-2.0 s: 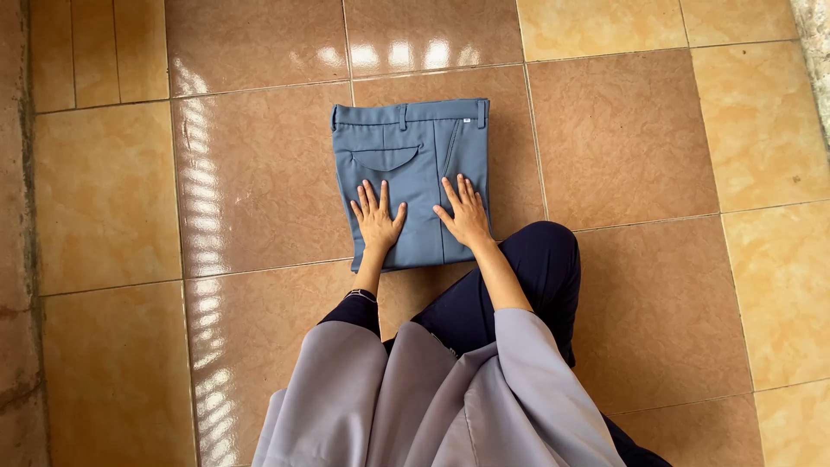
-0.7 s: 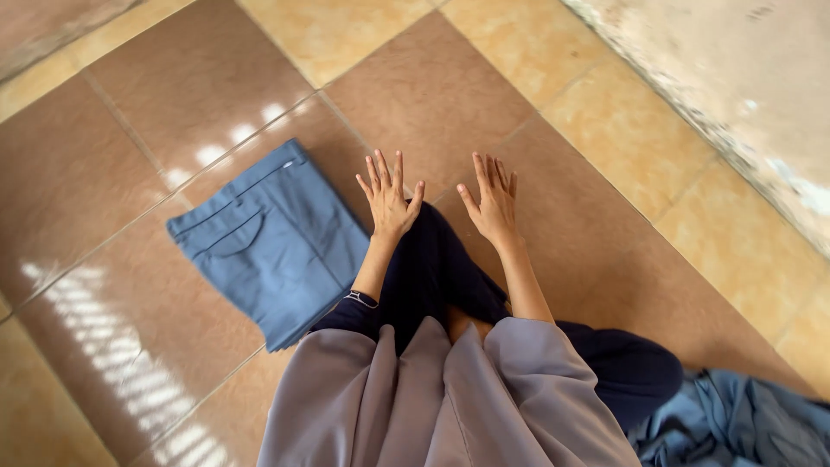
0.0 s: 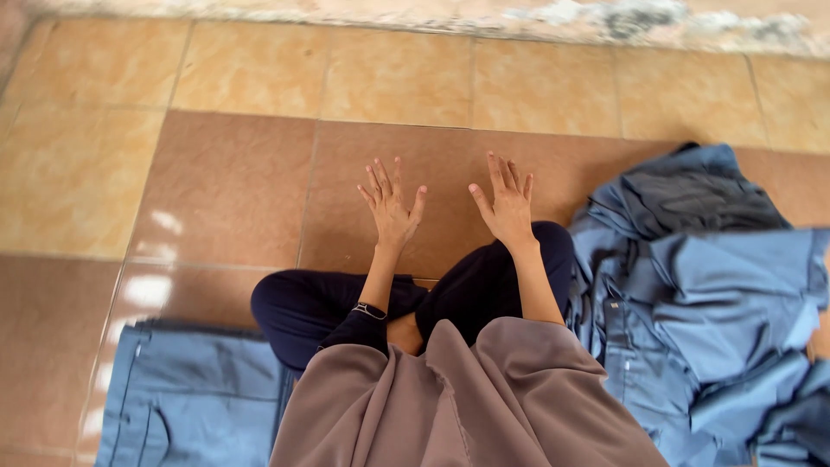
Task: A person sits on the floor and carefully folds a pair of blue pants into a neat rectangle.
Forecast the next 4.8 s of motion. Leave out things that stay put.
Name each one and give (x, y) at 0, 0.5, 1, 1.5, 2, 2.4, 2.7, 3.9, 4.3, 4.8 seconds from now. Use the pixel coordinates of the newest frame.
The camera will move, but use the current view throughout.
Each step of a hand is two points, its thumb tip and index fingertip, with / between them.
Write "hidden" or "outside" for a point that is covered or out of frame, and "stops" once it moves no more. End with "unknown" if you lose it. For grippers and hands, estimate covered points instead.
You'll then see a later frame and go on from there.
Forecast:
blue pants: (737, 288) (737, 288) (737, 288) (743, 297) (687, 292) (629, 301) (621, 300) (634, 319) (636, 252) (503, 160)
left hand: (425, 190)/(398, 160) (596, 231)/(593, 188) (654, 311)/(660, 275) (640, 322)/(643, 271) (607, 289)/(591, 275) (618, 292)/(622, 276) (611, 295)/(617, 291) (625, 306)/(624, 278) (621, 249)/(624, 221) (487, 178)/(479, 154)
right hand: (470, 187)/(489, 152) (639, 232)/(681, 216) (686, 317)/(743, 319) (682, 318)/(674, 323) (615, 321)/(618, 317) (674, 317)/(719, 353) (661, 333)/(661, 327) (691, 331)/(692, 323) (665, 281)/(668, 271) (551, 190)/(552, 178)

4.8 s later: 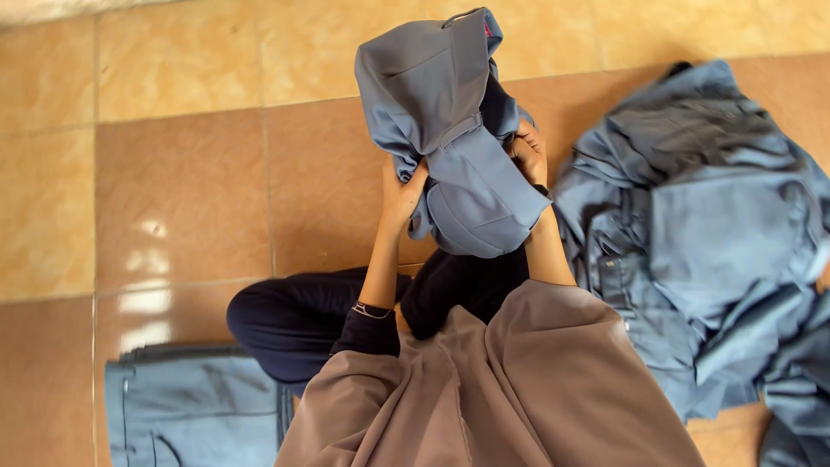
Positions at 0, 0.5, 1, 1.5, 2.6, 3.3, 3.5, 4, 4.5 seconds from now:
blue pants: (450, 136) (340, 178) (346, 167) (346, 166) (381, 175) (389, 178) (385, 178) (354, 181) (338, 174)
left hand: (431, 163)/(418, 137) (301, 201)/(270, 210) (402, 231)/(352, 199) (247, 236)/(249, 228) (328, 201)/(306, 225) (326, 250)/(320, 223) (318, 252)/(316, 220) (243, 216)/(253, 224) (261, 204)/(257, 221)
right hand: (506, 161)/(506, 147) (416, 189)/(419, 163) (402, 208)/(395, 179) (426, 187)/(434, 193) (393, 228)/(399, 212) (406, 190)/(402, 184) (402, 182)/(397, 171) (382, 136)/(391, 114) (345, 125)/(348, 113)

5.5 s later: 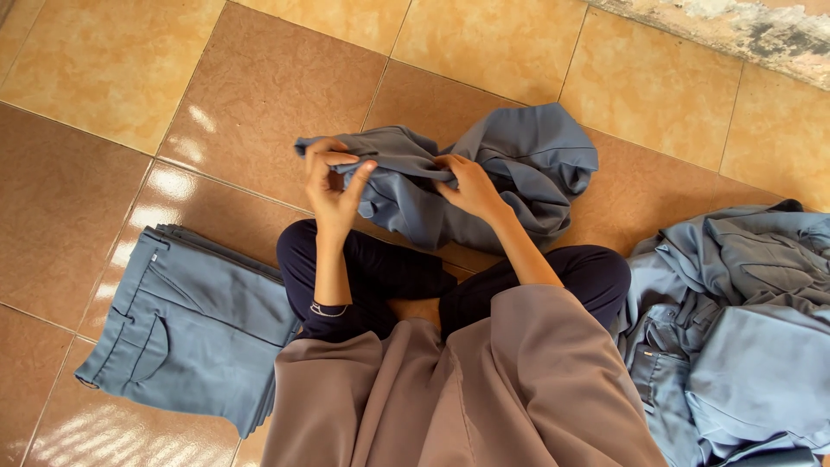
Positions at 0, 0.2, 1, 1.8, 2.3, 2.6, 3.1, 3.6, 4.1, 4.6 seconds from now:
blue pants: (454, 175) (434, 176) (435, 180) (437, 170) (450, 174) (454, 173) (466, 185) (466, 190) (419, 133) (402, 146)
left hand: (376, 161)/(357, 161) (328, 140)/(310, 146) (348, 137)/(332, 142) (281, 129)/(269, 136) (333, 162)/(316, 148) (325, 146)/(323, 142) (459, 217)/(461, 203) (440, 197)/(443, 184) (403, 110)/(388, 115) (305, 103)/(302, 87)
right hand: (437, 185)/(433, 164) (478, 183)/(478, 177) (433, 238)/(447, 219) (551, 179)/(553, 174) (583, 173)/(580, 156) (598, 166)/(591, 152) (509, 208)/(503, 195) (540, 207)/(535, 193) (493, 223)/(500, 207) (546, 209)/(546, 198)

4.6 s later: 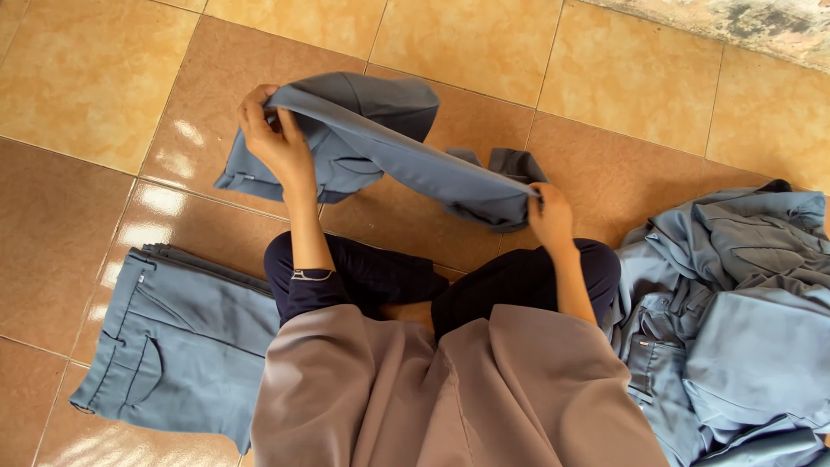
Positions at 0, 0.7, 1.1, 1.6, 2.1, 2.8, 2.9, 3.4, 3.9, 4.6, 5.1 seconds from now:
blue pants: (383, 143) (388, 146) (382, 149) (372, 147) (407, 142) (436, 148) (440, 158) (430, 157) (363, 155) (360, 152) (349, 154)
left hand: (281, 104)/(276, 89) (313, 102)/(305, 92) (314, 102)/(307, 90) (297, 103)/(290, 90) (271, 112)/(264, 114) (318, 183)/(298, 185) (321, 204)/(296, 193) (402, 216)/(385, 179) (332, 204)/(295, 177) (390, 212)/(371, 175) (374, 207)/(346, 172)
right hand: (533, 198)/(532, 187) (549, 192)/(557, 192) (460, 261)/(476, 233) (455, 240)/(457, 236) (598, 163)/(591, 155) (541, 207)/(535, 203) (534, 209)/(527, 208) (519, 220)/(520, 217) (537, 210)/(572, 201) (546, 134)/(549, 126) (530, 199)/(550, 188)

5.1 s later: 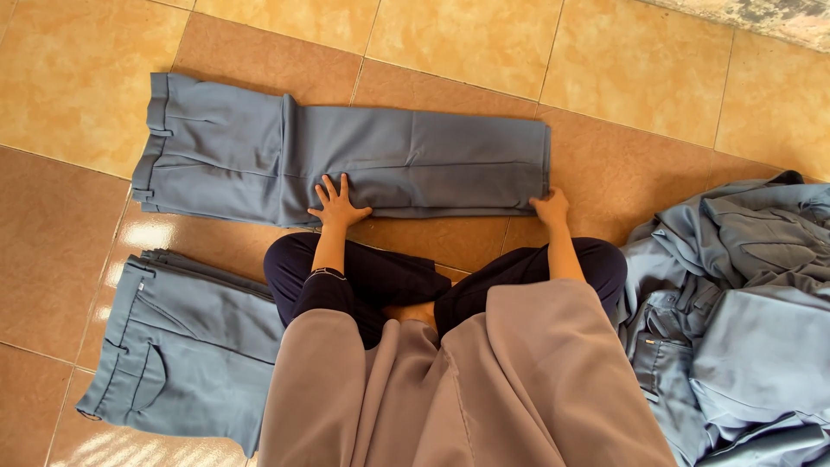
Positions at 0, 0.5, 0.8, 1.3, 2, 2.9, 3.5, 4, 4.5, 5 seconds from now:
left hand: (372, 210)/(343, 174) (370, 208)/(366, 204) (376, 212)/(373, 207) (382, 222)/(374, 220) (389, 216)/(385, 204) (392, 214)/(386, 211) (397, 228)/(390, 212) (398, 219)/(393, 212) (397, 218)/(392, 214) (393, 209)/(385, 206)
right hand: (530, 199)/(550, 188) (542, 187)/(542, 190) (551, 194)/(553, 196) (553, 196)/(557, 196) (577, 191)/(576, 191) (482, 207)/(485, 204) (477, 221)/(471, 213) (478, 232)/(473, 222) (496, 199)/(507, 191) (532, 206)/(549, 207)

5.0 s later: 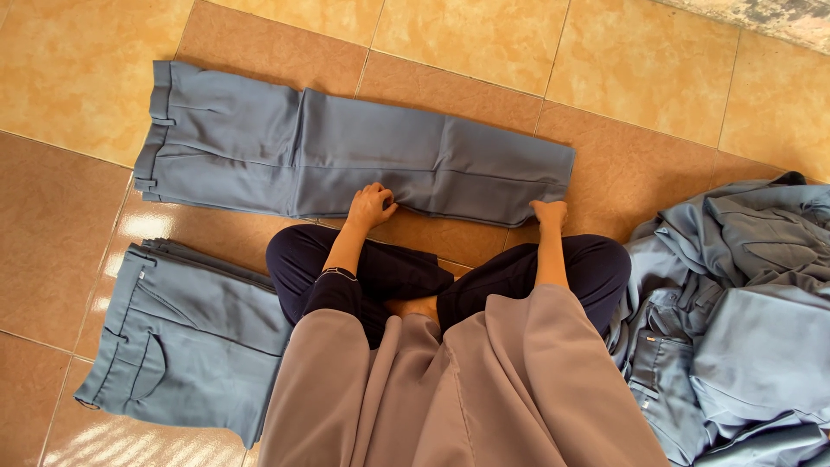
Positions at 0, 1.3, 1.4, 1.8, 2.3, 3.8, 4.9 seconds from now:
blue pants: (357, 150) (406, 159) (403, 159) (392, 159) (390, 159) (445, 162) (466, 165)
left hand: (395, 206)/(387, 203) (393, 200)/(384, 189) (394, 201)/(386, 189) (397, 200)/(394, 192) (458, 199)/(453, 195) (378, 186)/(358, 168) (414, 211)/(406, 188)
right hand: (533, 204)/(551, 206) (524, 194)/(522, 179) (495, 201)/(495, 186) (467, 223)/(466, 200) (461, 214)/(459, 204) (584, 202)/(588, 216) (531, 182)/(534, 162)

